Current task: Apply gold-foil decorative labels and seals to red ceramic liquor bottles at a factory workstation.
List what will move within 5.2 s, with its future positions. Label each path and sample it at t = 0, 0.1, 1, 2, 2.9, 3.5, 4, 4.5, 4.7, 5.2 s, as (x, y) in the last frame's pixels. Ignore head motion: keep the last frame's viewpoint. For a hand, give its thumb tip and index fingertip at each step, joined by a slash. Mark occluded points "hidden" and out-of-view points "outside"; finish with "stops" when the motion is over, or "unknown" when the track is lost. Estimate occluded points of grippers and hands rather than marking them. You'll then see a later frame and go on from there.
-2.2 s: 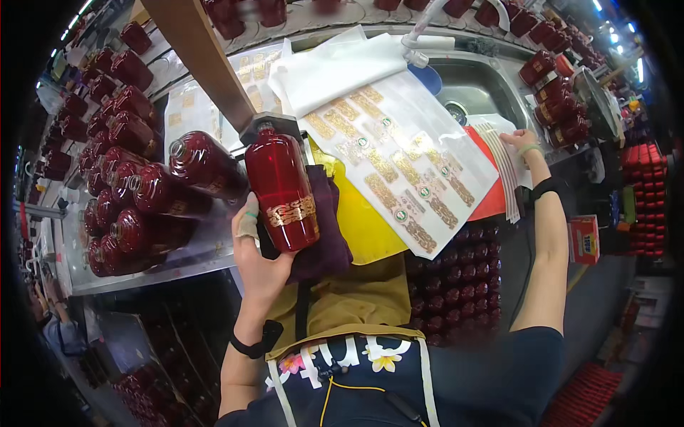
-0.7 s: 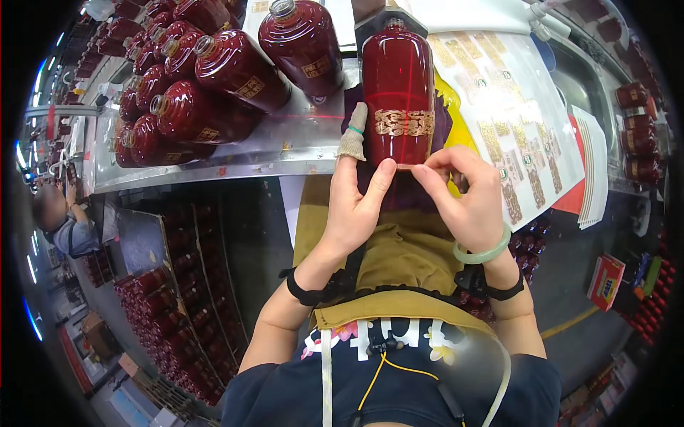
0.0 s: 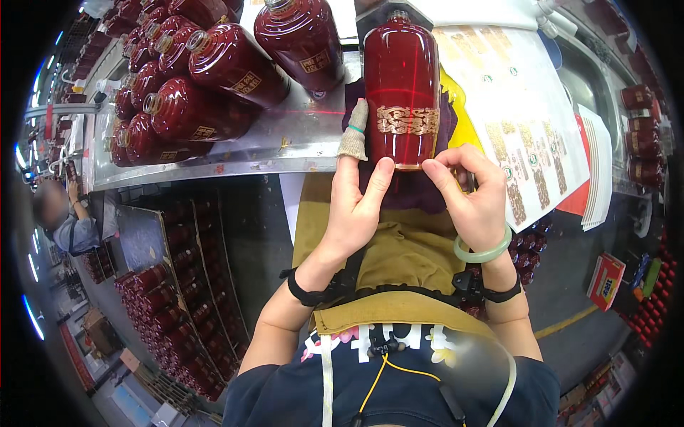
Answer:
small dark squeegee card: (463, 177) (462, 177) (480, 178) stops
left hand: (388, 159)/(358, 106) (388, 158)/(359, 107) (385, 166)/(383, 156) (377, 161)/(376, 153) (381, 157)/(379, 148) (396, 165)/(399, 158) (385, 165)/(389, 158) (375, 163)/(373, 152) (378, 165)/(380, 152) (386, 164)/(383, 155)
right hand: (427, 167)/(437, 168) (426, 166)/(437, 168) (443, 171)/(450, 170) stops

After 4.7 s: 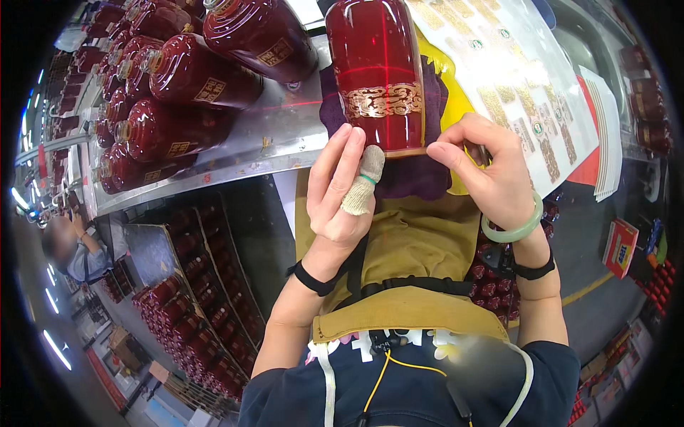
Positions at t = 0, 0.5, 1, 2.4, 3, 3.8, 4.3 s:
red ceramic liquor bottle: (377, 75) (376, 75) (377, 75) (376, 74) (376, 74) (372, 76) (369, 61)
thin gold foil strip: (405, 153) (406, 152) (399, 152) (394, 152) (405, 149) (379, 153) hidden
small dark squeegee card: (477, 153) (477, 152) (473, 150) (467, 149) (473, 140) (453, 146) (412, 179)
left hand: (364, 154)/(363, 140) (372, 151)/(366, 143) (358, 151)/(355, 139) (365, 149)/(364, 140) (375, 149)/(373, 141) (377, 161)/(351, 130) (369, 145)/(371, 108)
right hand: (434, 152)/(443, 150) (433, 148)/(444, 146) (429, 148)/(441, 146) (419, 147)/(431, 144) (431, 135)/(440, 135) (451, 130)/(445, 109) (413, 149)/(413, 140)

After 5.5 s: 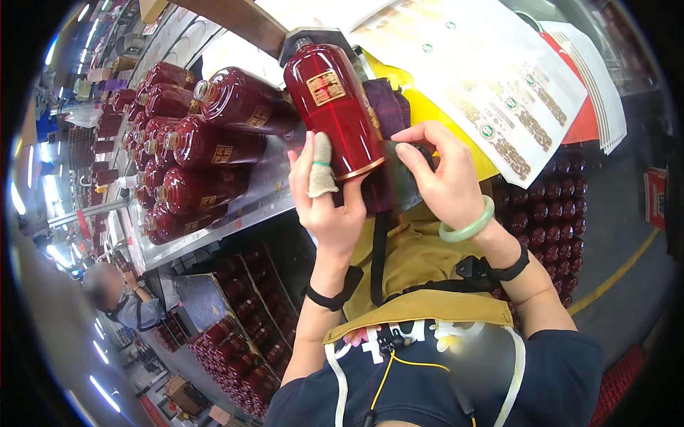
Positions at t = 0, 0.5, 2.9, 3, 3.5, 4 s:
red ceramic liquor bottle: hidden hidden hidden hidden (133, 164) (151, 247)
left hand: (352, 172)/(319, 140) (334, 160)/(294, 120) (130, 140)/(126, 133) (131, 152)/(128, 145) (110, 168)/(109, 162) (115, 261)/(107, 235)

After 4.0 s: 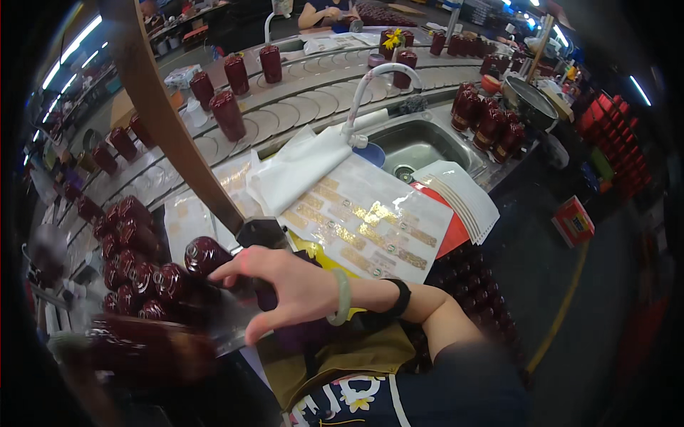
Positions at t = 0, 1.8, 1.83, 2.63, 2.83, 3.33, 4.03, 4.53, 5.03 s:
red ceramic liquor bottle: (147, 350) (274, 276) (275, 277) (276, 279) (276, 278) (279, 272) stops
thin gold foil strip: hidden hidden hidden (434, 178) (387, 223) (313, 313) (306, 311) stops
left hand: (111, 350)/(105, 327) (292, 311)/(256, 282) (292, 311)/(256, 282) (293, 314)/(255, 286) (301, 310)/(255, 283) (303, 310)/(262, 285) (293, 312)/(262, 290) unknown
right hand: (257, 341)/(220, 272) (452, 177)/(467, 166) (454, 176)/(470, 167) (441, 178)/(439, 179) (398, 228)/(398, 228) (324, 312)/(327, 309) (314, 305)/(323, 302) stops

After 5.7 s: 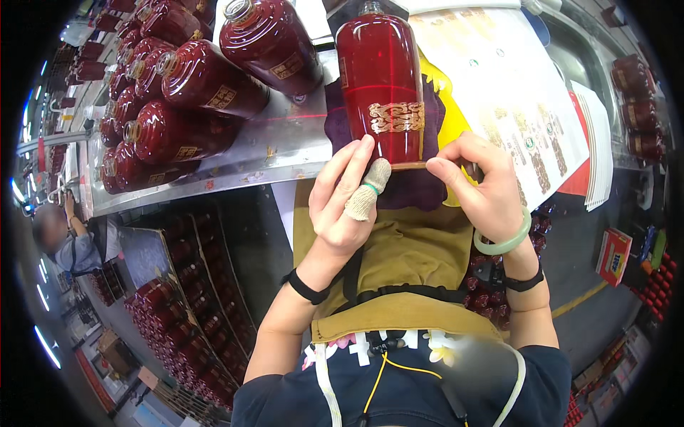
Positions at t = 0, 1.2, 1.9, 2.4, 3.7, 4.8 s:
thin gold foil strip: (407, 165) (406, 164) (402, 165) (396, 165) (406, 164) (393, 166)
left hand: (375, 168)/(371, 155) (373, 166)/(373, 161) (364, 165)/(363, 155) (367, 158)/(359, 147) (367, 164)/(375, 157) (365, 162)/(358, 150)

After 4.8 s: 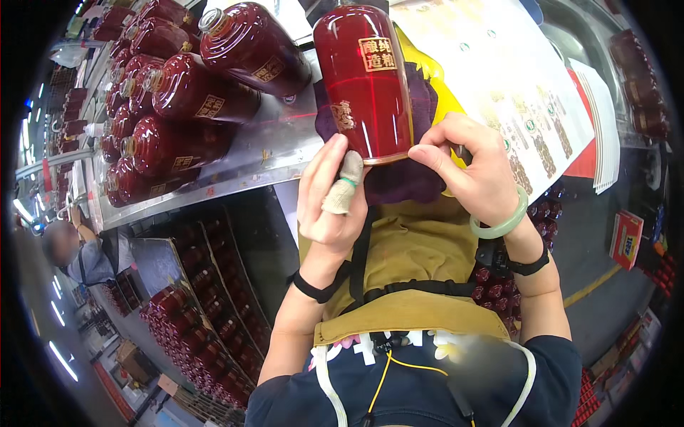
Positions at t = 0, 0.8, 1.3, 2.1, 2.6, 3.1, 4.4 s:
red ceramic liquor bottle: (364, 83) (364, 82) (363, 83) (366, 83) (361, 80) (359, 78) (389, 141)
small dark squeegee card: (462, 154) (456, 153) (448, 150) (440, 165) (414, 177) (414, 178) (494, 31)
left hand: (359, 157)/(349, 146) (365, 162)/(362, 153) (359, 158)/(358, 150) (380, 173)/(383, 143) (368, 158)/(359, 121) (371, 152)/(376, 121) (381, 119)/(381, 92)
right hand: (413, 152)/(427, 151) (407, 152)/(421, 149) (403, 153)/(416, 146) (446, 139)/(440, 129) (418, 150)/(418, 144) (419, 148)/(416, 140) (461, 33)/(467, 33)

